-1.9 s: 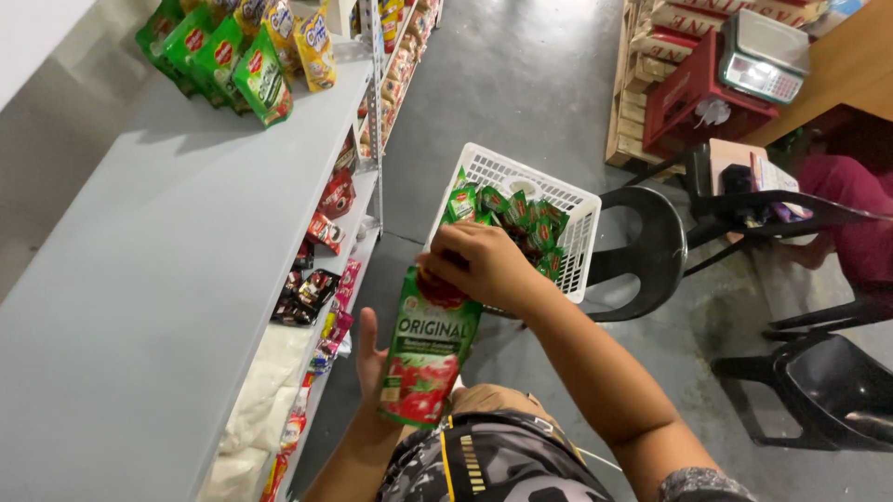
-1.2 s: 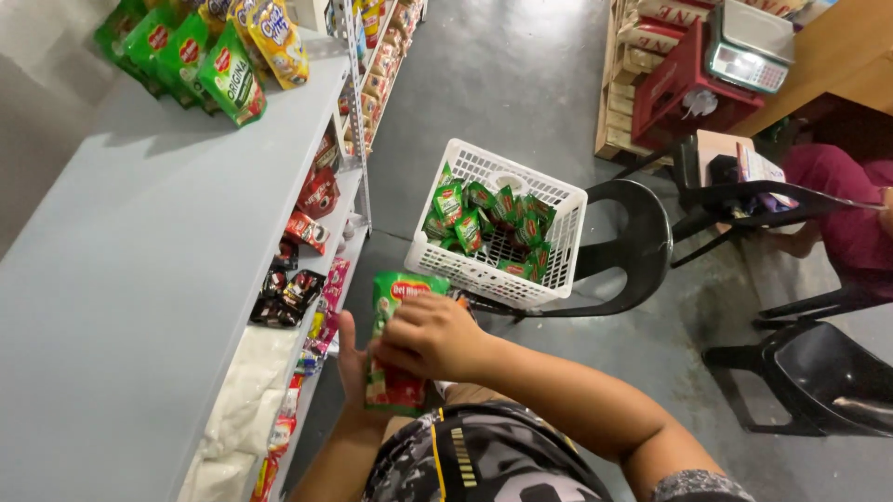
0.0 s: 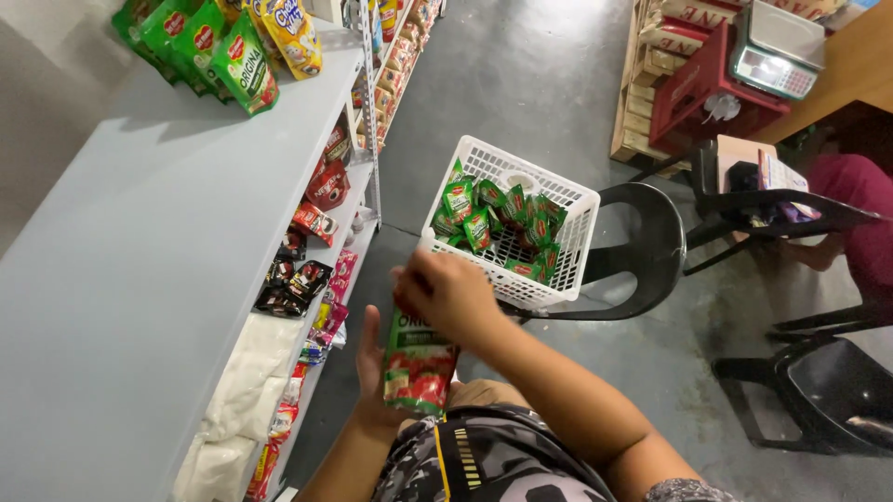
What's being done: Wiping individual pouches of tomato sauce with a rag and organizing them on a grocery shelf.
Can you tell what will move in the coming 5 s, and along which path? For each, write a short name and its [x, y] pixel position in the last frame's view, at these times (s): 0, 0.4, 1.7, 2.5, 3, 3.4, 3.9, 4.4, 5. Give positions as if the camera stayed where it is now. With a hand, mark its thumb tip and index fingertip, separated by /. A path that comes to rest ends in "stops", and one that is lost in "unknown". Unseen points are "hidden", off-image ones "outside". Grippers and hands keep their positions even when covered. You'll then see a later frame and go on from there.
green tomato sauce pouch: [420, 349] [418, 350] [411, 333] [409, 322] [400, 284] [363, 270] [335, 271] [300, 286] [281, 279]
red patterned rag: [412, 297] [405, 300] [414, 310] [416, 325] [420, 333] [460, 292] [435, 291] [419, 286] [427, 282]
left hand: [367, 309]/[417, 310] [366, 308]/[414, 306] [381, 299]/[405, 291] [380, 295]/[405, 288] [367, 277]/[394, 260] [320, 259]/[342, 229] [298, 271]/[305, 246] [291, 285]/[285, 262] [273, 273]/[262, 242]
right hand: [399, 279]/[419, 277] [389, 289]/[412, 294] [399, 289]/[418, 289] [402, 301]/[417, 299] [389, 341]/[402, 336] [449, 250]/[451, 259] [438, 281]/[414, 234] [415, 276]/[404, 236] [405, 269]/[413, 229]

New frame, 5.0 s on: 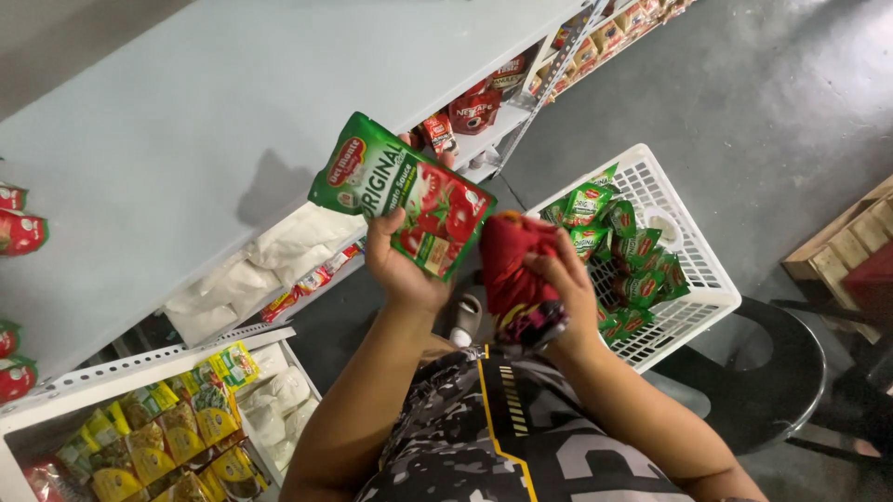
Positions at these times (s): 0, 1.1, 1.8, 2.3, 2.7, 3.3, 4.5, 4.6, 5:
green tomato sauce pouch: [403, 195] [401, 192] [391, 217] [396, 226] [406, 223] [408, 231] [489, 299] [493, 330] [508, 355]
red patterned rag: [520, 276] [482, 308] [492, 311] [482, 315] [470, 333] [493, 309] [465, 329] [506, 348] [546, 366]
left hand: [402, 188]/[406, 150] [415, 206]/[432, 157] [390, 218]/[416, 184] [406, 230]/[413, 184] [405, 232]/[422, 191] [417, 227]/[425, 198] [465, 268]/[503, 297] [492, 290]/[520, 312] [499, 303]/[531, 323]
right hand: [512, 253]/[540, 217] [484, 284]/[482, 254] [480, 297]/[476, 278] [480, 292]/[487, 274] [472, 306]/[488, 294] [482, 293]/[497, 278] [450, 351]/[455, 329] [501, 337]/[514, 316] [537, 363]/[544, 336]

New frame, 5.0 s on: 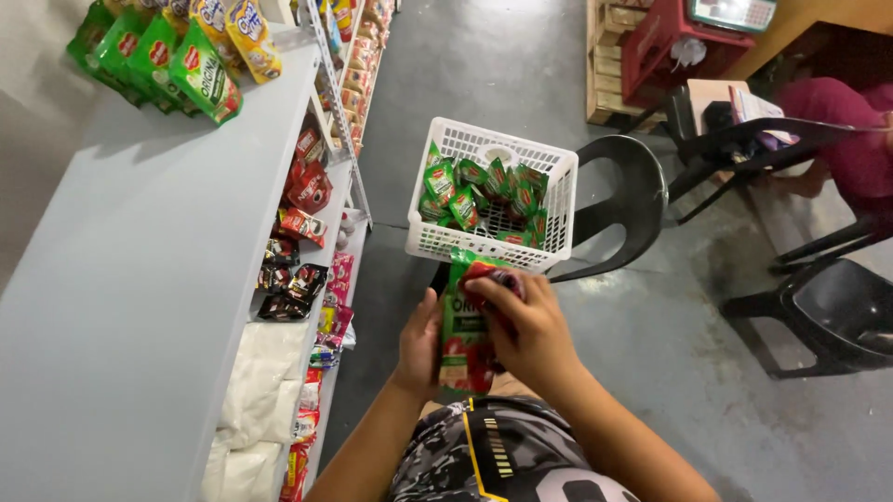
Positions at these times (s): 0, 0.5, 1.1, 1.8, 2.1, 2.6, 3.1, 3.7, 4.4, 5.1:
green tomato sauce pouch: [470, 323] [432, 320] [446, 315] [525, 348] [509, 330] [498, 333] [509, 351] [498, 365] [451, 375] [467, 369]
red patterned rag: [488, 300] [430, 327] [477, 310] [584, 275] [583, 277] [537, 273] [543, 261] [496, 310] [436, 296] [472, 318]
left hand: [433, 293]/[467, 288] [389, 311]/[427, 305] [413, 303]/[445, 297] [484, 302]/[511, 305] [482, 310]/[513, 298] [470, 304]/[497, 284] [464, 330]/[483, 326] [450, 323]/[485, 326] [407, 356]/[449, 335] [430, 348]/[452, 312]
right hand: [483, 304]/[469, 281] [444, 357]/[416, 334] [472, 333]/[465, 308] [573, 298]/[570, 264] [582, 301]/[572, 272] [536, 296]/[524, 267] [535, 291]/[528, 262] [508, 322]/[486, 302] [461, 316]/[431, 303] [489, 328]/[466, 309]

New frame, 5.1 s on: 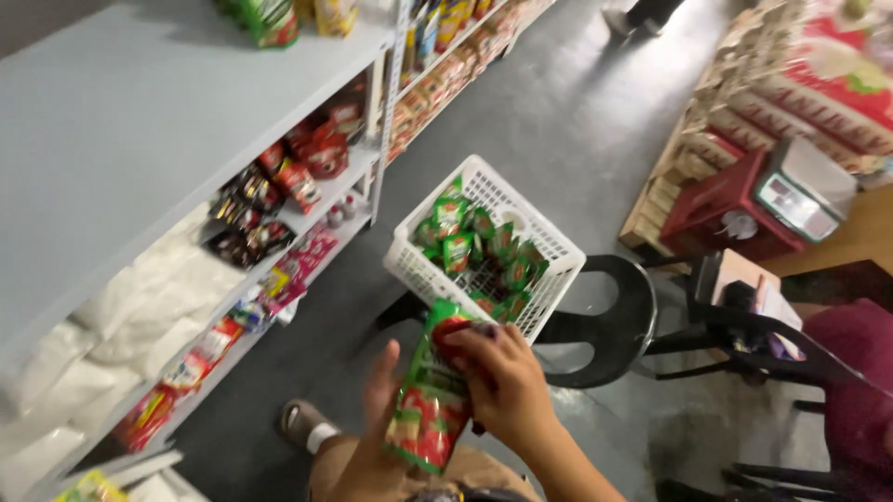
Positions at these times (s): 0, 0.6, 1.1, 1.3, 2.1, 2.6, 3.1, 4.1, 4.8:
green tomato sauce pouch: [433, 390] [431, 395] [430, 391] [404, 392] [249, 329] [257, 316] [238, 305] [273, 339] [190, 322]
red patterned rag: [462, 343] [473, 346] [463, 355] [427, 353] [216, 294] [284, 230] [242, 254] [234, 278] [186, 349]
left hand: [408, 353]/[444, 331] [393, 358]/[425, 353] [389, 342]/[446, 348] [367, 343]/[420, 348] [224, 296]/[262, 312] [188, 275]/[234, 276] [187, 285]/[241, 267] [213, 331]/[258, 287] [129, 356]/[164, 300]
right hand: [473, 361]/[462, 331] [462, 358]/[460, 330] [463, 355]/[457, 328] [429, 366]/[420, 337] [225, 302]/[210, 279] [279, 247]/[271, 220] [257, 256]/[235, 240] [250, 289]/[225, 282] [202, 359]/[184, 357]

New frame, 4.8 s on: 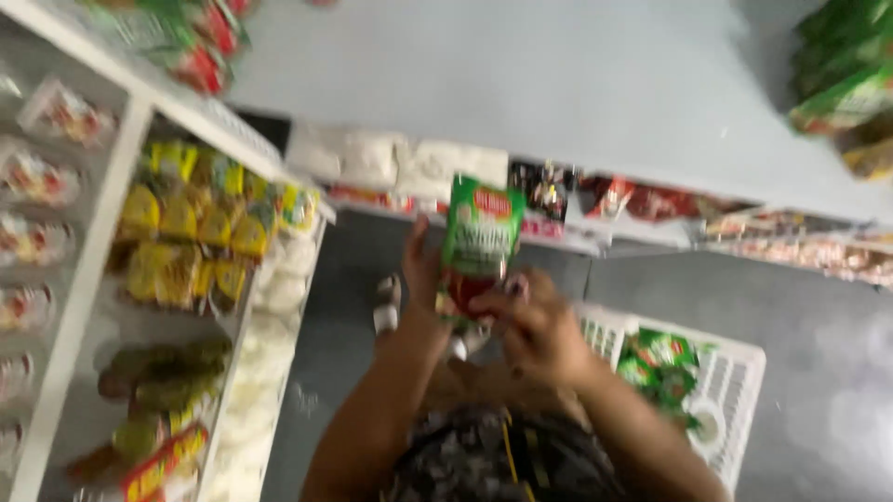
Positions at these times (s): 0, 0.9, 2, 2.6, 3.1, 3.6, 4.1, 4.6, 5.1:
green tomato sauce pouch: [479, 248] [464, 266] [420, 235] [393, 88] [354, 25] [351, 23] [331, 9] [323, 16] [315, 10]
red patterned rag: [484, 296] [466, 300] [481, 242] [462, 124] [431, 47] [401, 58] [369, 46] [365, 51] [357, 56]
left hand: [432, 224]/[485, 216] [445, 240]/[467, 251] [390, 249]/[399, 245] [345, 119]/[339, 70] [369, 93]/[282, 19] [354, 50]/[292, 18] [336, 64]/[273, 22] [331, 49]/[277, 25] [331, 51]/[265, 20]
right hand: [483, 314]/[478, 300] [452, 315]/[451, 301] [478, 200]/[474, 166] [461, 62]/[458, 30] outside [380, 49]/[376, 13] [344, 39]/[343, 11] [347, 41]/[337, 19] [345, 49]/[328, 22]

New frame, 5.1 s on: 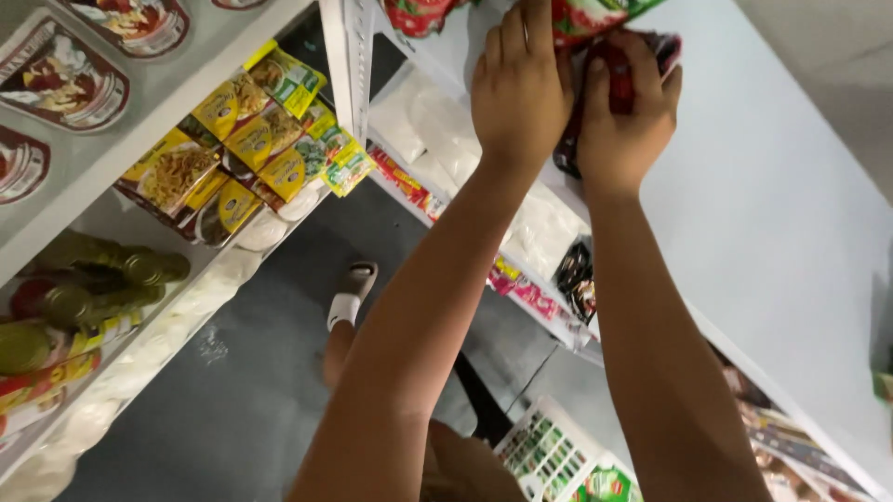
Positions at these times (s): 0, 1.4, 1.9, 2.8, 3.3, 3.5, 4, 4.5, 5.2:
green tomato sauce pouch: [597, 14] hidden hidden hidden hidden hidden hidden [693, 62] [693, 62]
red patterned rag: [611, 86] [671, 410] outside outside outside outside [712, 482] [627, 426] [609, 337]
green tomato sauce pouch: hidden hidden hidden hidden outside outside [630, 420] [565, 374] [530, 340]
left hand: [557, 53]/outside [629, 343]/[644, 336] outside outside outside outside [560, 383]/[575, 399] [532, 363]/[567, 365] [461, 313]/[509, 341]
right hand: [601, 70]/[616, 38] [649, 412]/[676, 394] outside outside outside outside [681, 482]/[736, 464] [612, 439]/[641, 405] [577, 368]/[606, 333]

